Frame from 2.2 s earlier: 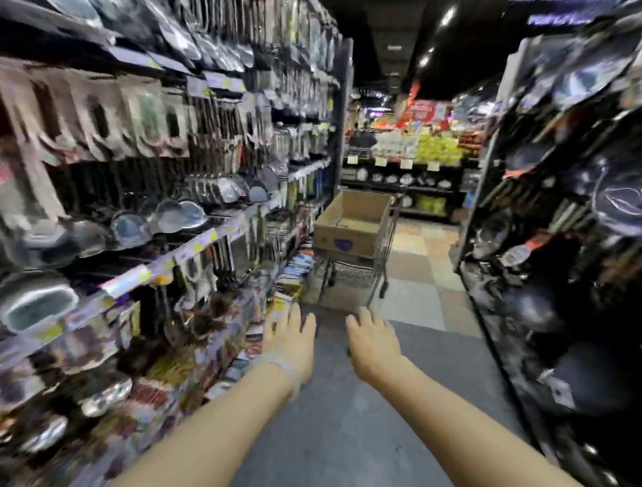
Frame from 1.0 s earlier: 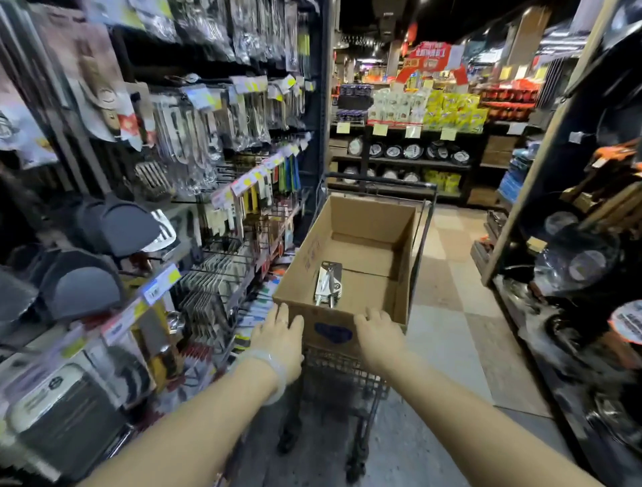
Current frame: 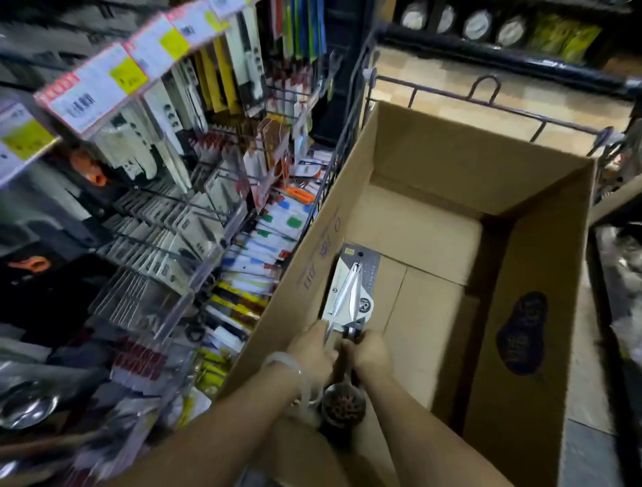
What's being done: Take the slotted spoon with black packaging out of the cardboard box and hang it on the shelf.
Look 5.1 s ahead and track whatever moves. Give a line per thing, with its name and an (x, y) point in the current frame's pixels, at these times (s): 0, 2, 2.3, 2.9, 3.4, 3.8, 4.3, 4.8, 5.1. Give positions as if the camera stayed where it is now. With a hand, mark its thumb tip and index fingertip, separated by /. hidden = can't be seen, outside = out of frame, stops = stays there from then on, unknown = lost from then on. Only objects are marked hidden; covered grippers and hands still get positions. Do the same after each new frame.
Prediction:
slotted spoon and ladle set on black card: (343, 329) (321, 274) (320, 273) (301, 286) outside hidden hidden hidden hidden
slotted spoon and ladle set on black card: hidden (352, 324) (371, 321) (399, 251) (198, 385) hidden hidden hidden hidden
left hand: (331, 346)/(326, 325) (302, 261)/(316, 265) (299, 258)/(314, 260) (274, 273)/(290, 280) outside unknown
right hand: (344, 341)/(350, 340) (345, 337)/(351, 335) (376, 349)/(372, 337) (399, 264)/(392, 264) (237, 356)/(222, 369) unknown

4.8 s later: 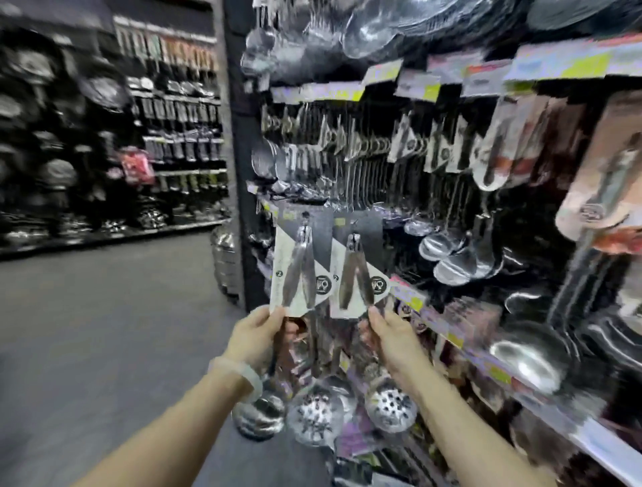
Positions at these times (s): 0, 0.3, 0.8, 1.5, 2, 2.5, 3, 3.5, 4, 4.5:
slotted spoon and ladle set on black card: (297, 323) (248, 257) (251, 207) (280, 169) (281, 172) (282, 168) (290, 166) (296, 149) (298, 152) (311, 152)
slotted spoon and ladle set on black card: (358, 321) (289, 251) (276, 198) (295, 144) (294, 149) (329, 153) (302, 132) hidden hidden hidden
left hand: (281, 307)/(290, 316) (236, 245)/(243, 249) (243, 198)/(246, 202) (276, 161)/(278, 165) (280, 164)/(279, 166) (279, 161)/(281, 163) (289, 159)/(290, 162) (294, 142)/(294, 144) (295, 146)/(296, 148) (306, 145)/(305, 147)
right hand: (367, 310)/(360, 323) (303, 247)/(297, 257) (291, 198)/(283, 205) (308, 144)/(301, 150) (308, 146)/(300, 152) (339, 149)/(338, 155) (291, 151)/(295, 149) (299, 135)/(299, 130) (300, 138)/(301, 137) (314, 137)/(318, 140)

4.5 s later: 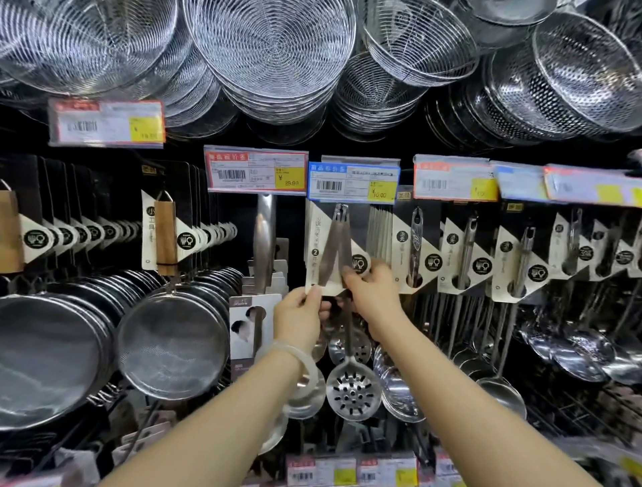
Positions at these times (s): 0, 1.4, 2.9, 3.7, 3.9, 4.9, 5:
slotted spoon and ladle set on black card: (335, 297) (330, 279) hidden hidden hidden hidden hidden
left hand: (315, 285)/(327, 292) (362, 384)/(360, 327) outside outside outside unknown
right hand: (343, 264)/(346, 266) (397, 385)/(390, 349) unknown

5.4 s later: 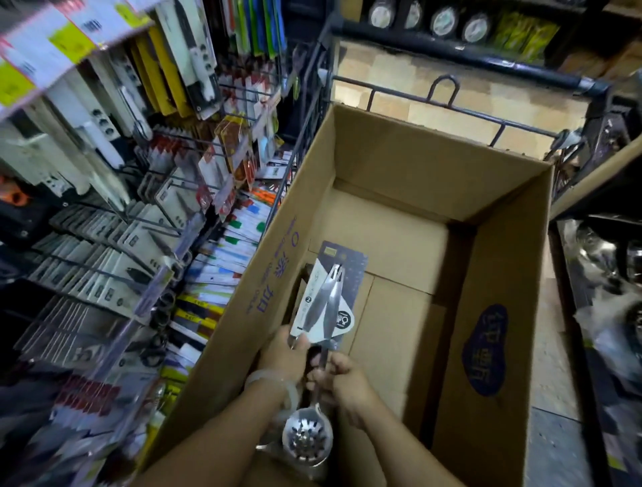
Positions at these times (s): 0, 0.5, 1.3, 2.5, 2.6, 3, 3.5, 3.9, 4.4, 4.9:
slotted spoon and ladle set on black card: (321, 347) (308, 309) (291, 329) (262, 294) (220, 312) hidden hidden hidden hidden hidden
slotted spoon and ladle set on black card: hidden (308, 345) (329, 359) (351, 265) (313, 267) hidden hidden hidden hidden hidden
left hand: (303, 332)/(297, 330) (286, 292)/(297, 305) (271, 314)/(286, 320) (224, 285)/(244, 291) (177, 309)/(202, 322) unknown
right hand: (317, 381)/(315, 370) (334, 345)/(334, 348) (317, 369)/(323, 373) (355, 259)/(342, 263) (317, 260)/(302, 265) unknown

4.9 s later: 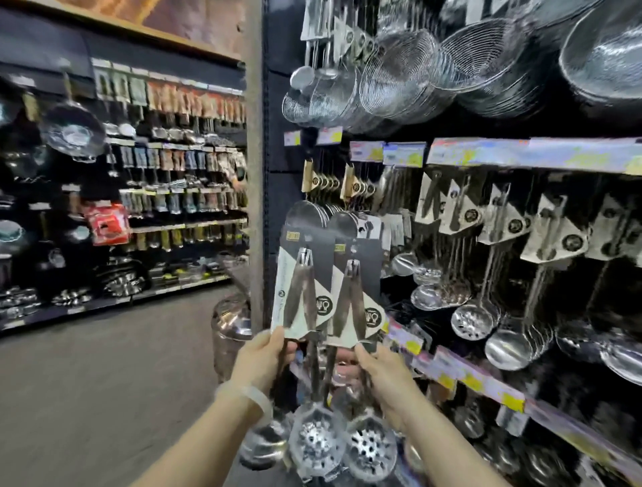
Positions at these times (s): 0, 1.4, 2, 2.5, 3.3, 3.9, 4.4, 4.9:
slotted spoon and ladle set on black card: (299, 345) (356, 246) (364, 244) (381, 230) (390, 227) (388, 232) (385, 227) (389, 227)
slotted spoon and ladle set on black card: (352, 352) (407, 225) (417, 211) hidden hidden hidden hidden hidden
left hand: (280, 326)/(293, 336) (358, 243)/(359, 248) (367, 239)/(369, 247) (386, 226)/(394, 230) (392, 221)/(397, 226) (392, 227)/(396, 232) (387, 220)/(391, 225) (392, 221)/(394, 228)
right hand: (353, 346)/(339, 347) (423, 220)/(416, 226) (400, 227)/(408, 234) (397, 224)/(403, 217) (408, 221)/(412, 219) (405, 225)/(408, 222) (402, 218)/(406, 217) (405, 218)/(407, 217)

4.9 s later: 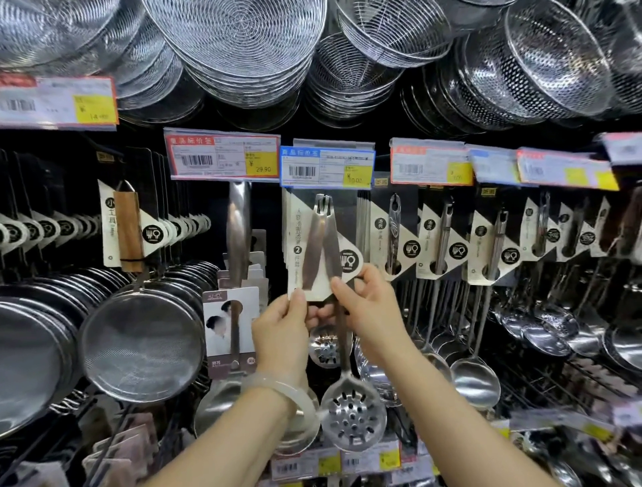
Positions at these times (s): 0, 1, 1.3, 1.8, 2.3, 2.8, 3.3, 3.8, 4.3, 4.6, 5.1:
slotted spoon and ladle set on black card: (322, 306) (314, 274) (310, 274) (310, 274) hidden hidden hidden hidden hidden hidden hidden
left hand: (298, 288)/(318, 302) (297, 283)/(304, 286) (319, 335)/(297, 298) outside/(567, 425) outside outside outside outside outside outside outside
right hand: (331, 278)/(335, 275) (322, 278)/(333, 271) (342, 336)/(343, 307) outside/(620, 436) outside outside outside outside outside outside outside

